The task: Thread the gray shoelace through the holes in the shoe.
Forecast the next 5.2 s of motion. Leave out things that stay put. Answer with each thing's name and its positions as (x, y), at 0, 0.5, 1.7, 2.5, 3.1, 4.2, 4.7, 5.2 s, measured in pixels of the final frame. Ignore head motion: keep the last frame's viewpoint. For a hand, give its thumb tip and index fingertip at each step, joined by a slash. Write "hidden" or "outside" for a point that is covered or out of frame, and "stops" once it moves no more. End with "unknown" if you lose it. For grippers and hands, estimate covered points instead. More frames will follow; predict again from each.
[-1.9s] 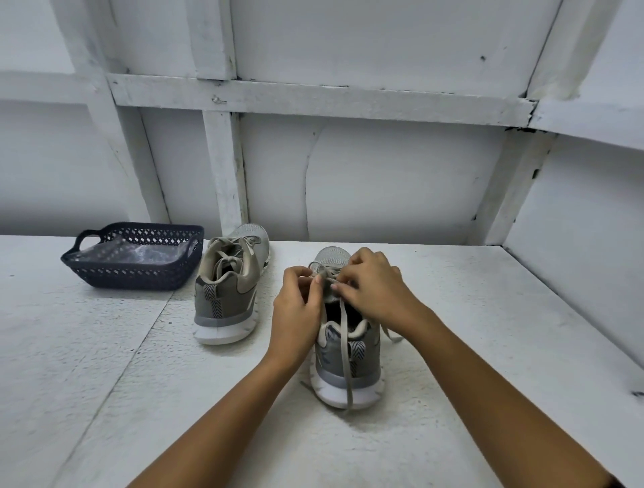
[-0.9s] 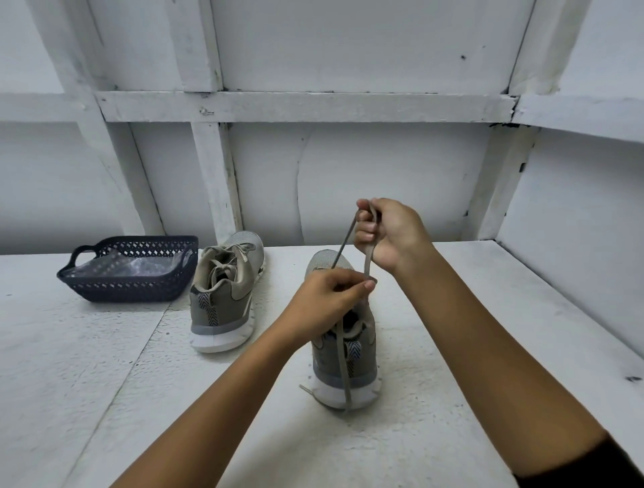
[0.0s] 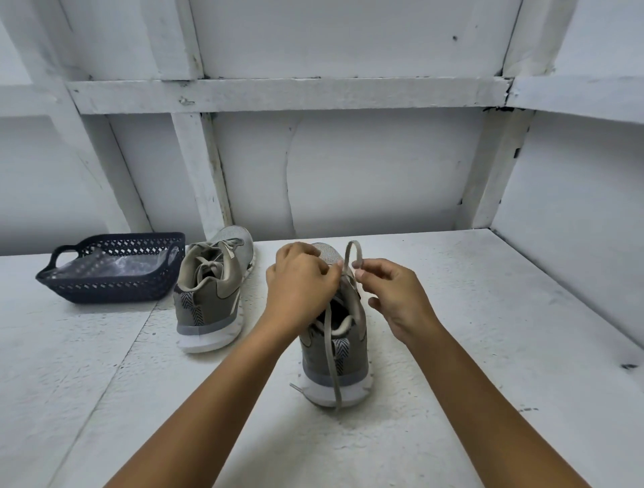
gray shoelace: (345, 272) (345, 281) (343, 280) (320, 282) (317, 296) (282, 257) (308, 269) (316, 286)
left hand: (342, 258)/(334, 280) (349, 284)/(345, 289) (339, 282)/(342, 285) (211, 230)/(213, 241) (250, 232)/(272, 241) (293, 225)/(304, 235) (292, 247)/(306, 257) (279, 263)/(283, 261)
right hand: (354, 270)/(350, 264) (356, 276)/(359, 280) (352, 277)/(349, 289) (345, 276)/(340, 281) (349, 280)/(334, 291) (272, 276)/(274, 285) (295, 226)/(293, 240) (294, 250)/(304, 262)

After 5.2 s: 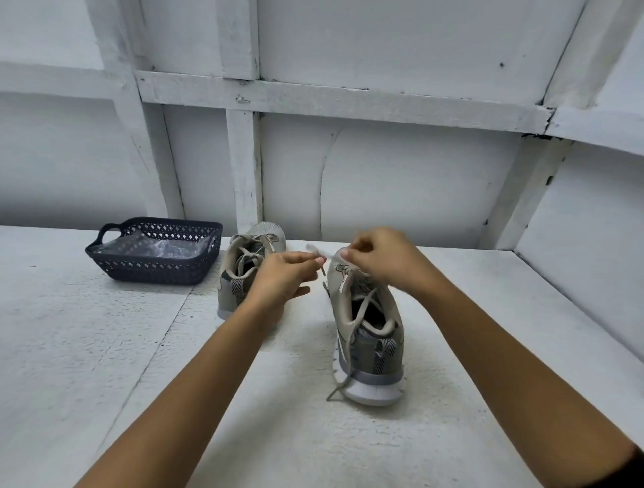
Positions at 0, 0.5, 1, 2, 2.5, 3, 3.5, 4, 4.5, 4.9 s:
left hand: (324, 261)/(328, 259) (335, 272)/(336, 271) (342, 278)/(341, 281) (347, 278)/(331, 271) (346, 280)/(334, 273) (349, 282)/(350, 277) (343, 260)/(344, 271) (357, 268)/(359, 270) (343, 258)/(349, 266) (354, 272)/(355, 275)
right hand: (340, 250)/(347, 263) (346, 274)/(355, 292) (350, 276)/(356, 296) (422, 242)/(419, 245) (358, 288)/(361, 287) (391, 269)/(382, 274) (383, 262)/(381, 269) (376, 277)/(374, 280) (376, 263)/(374, 272) (370, 277)/(370, 281)

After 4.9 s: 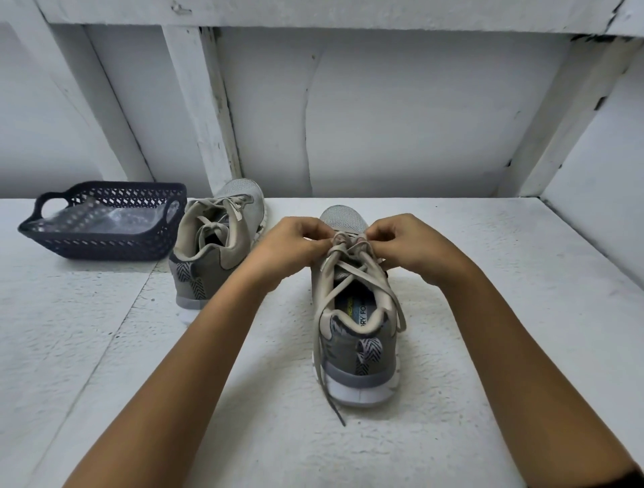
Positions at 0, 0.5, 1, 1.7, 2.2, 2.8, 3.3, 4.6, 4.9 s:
left hand: (338, 241)/(340, 245) (327, 226)/(335, 235) (339, 240)/(342, 243) (332, 231)/(339, 231) (332, 221)/(331, 227) (334, 228)/(334, 230) (327, 220)/(331, 223) (341, 225)/(339, 228) (325, 220)/(328, 222)
right hand: (360, 246)/(359, 252) (361, 230)/(360, 240) (357, 246)/(356, 247) (353, 241)/(353, 242) (357, 224)/(358, 231) (356, 230)/(353, 231) (357, 219)/(354, 222) (351, 230)/(346, 231) (357, 227)/(355, 228)

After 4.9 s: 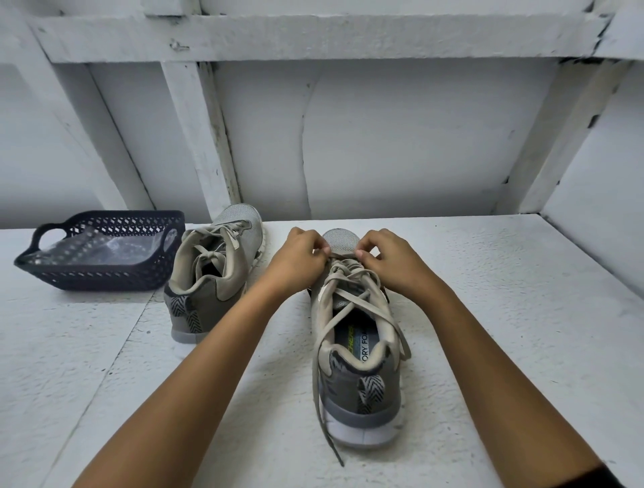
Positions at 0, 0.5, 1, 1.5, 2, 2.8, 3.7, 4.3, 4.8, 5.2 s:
left hand: (324, 245)/(327, 247) (341, 257)/(341, 258) (327, 248)/(327, 247) (336, 260)/(338, 270) (337, 258)/(342, 263) (318, 264)/(322, 264) (313, 264)/(320, 266) (320, 255)/(324, 263) (321, 282)/(311, 275) (318, 288)/(305, 267)
right hand: (356, 251)/(354, 252) (348, 261)/(346, 263) (356, 255)/(360, 257) (354, 267)/(356, 273) (359, 260)/(354, 264) (374, 262)/(375, 265) (388, 266)/(384, 281) (387, 265)/(382, 267) (366, 289)/(378, 261) (397, 296)/(397, 277)

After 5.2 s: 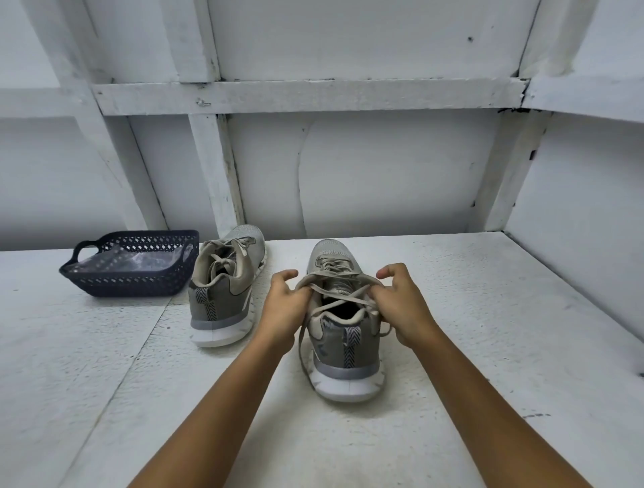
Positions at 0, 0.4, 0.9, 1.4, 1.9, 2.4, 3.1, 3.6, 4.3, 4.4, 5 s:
gray shoelace: (341, 289) (339, 284) (339, 286) (334, 277) (332, 276) (334, 272) (336, 270) (341, 260) (334, 254) (335, 250) (330, 250)
left hand: (311, 285)/(300, 269) (327, 275)/(306, 264) (325, 288)/(323, 293) (327, 289)/(323, 283) (331, 288)/(321, 277) (324, 282)/(315, 278) (328, 282)/(319, 278) (335, 249)/(330, 254) (333, 258)/(329, 258) (337, 253)/(324, 261) (335, 239)/(332, 244)
right hand: (374, 291)/(374, 276) (351, 286)/(363, 273) (357, 291)/(364, 297) (348, 289)/(348, 279) (349, 285)/(351, 278) (342, 286)/(348, 275) (350, 273)/(347, 267) (352, 229)/(361, 251) (364, 219)/(355, 234) (359, 219)/(352, 231) (332, 248)/(344, 248)

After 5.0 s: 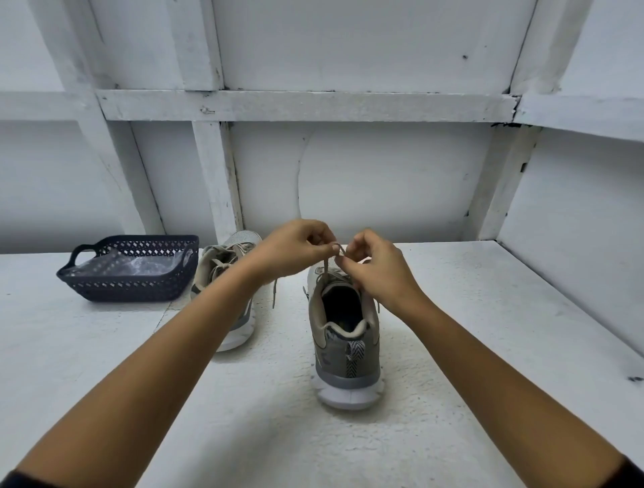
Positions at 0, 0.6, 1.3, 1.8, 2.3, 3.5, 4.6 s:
gray shoelace: (333, 256) (338, 250) (339, 276) (341, 271) (343, 264) (346, 271) (346, 278)
left hand: (338, 245)/(335, 250) (335, 243)/(338, 243) (309, 272)/(311, 272) (319, 243)/(333, 255) (340, 268)/(339, 256) (342, 256)/(343, 274) (319, 269)/(325, 279)
right hand: (335, 254)/(347, 254) (378, 240)/(362, 230) (391, 266)/(387, 274) (366, 239)/(361, 255) (348, 264)/(349, 253) (360, 243)/(364, 278) (375, 278)/(372, 283)

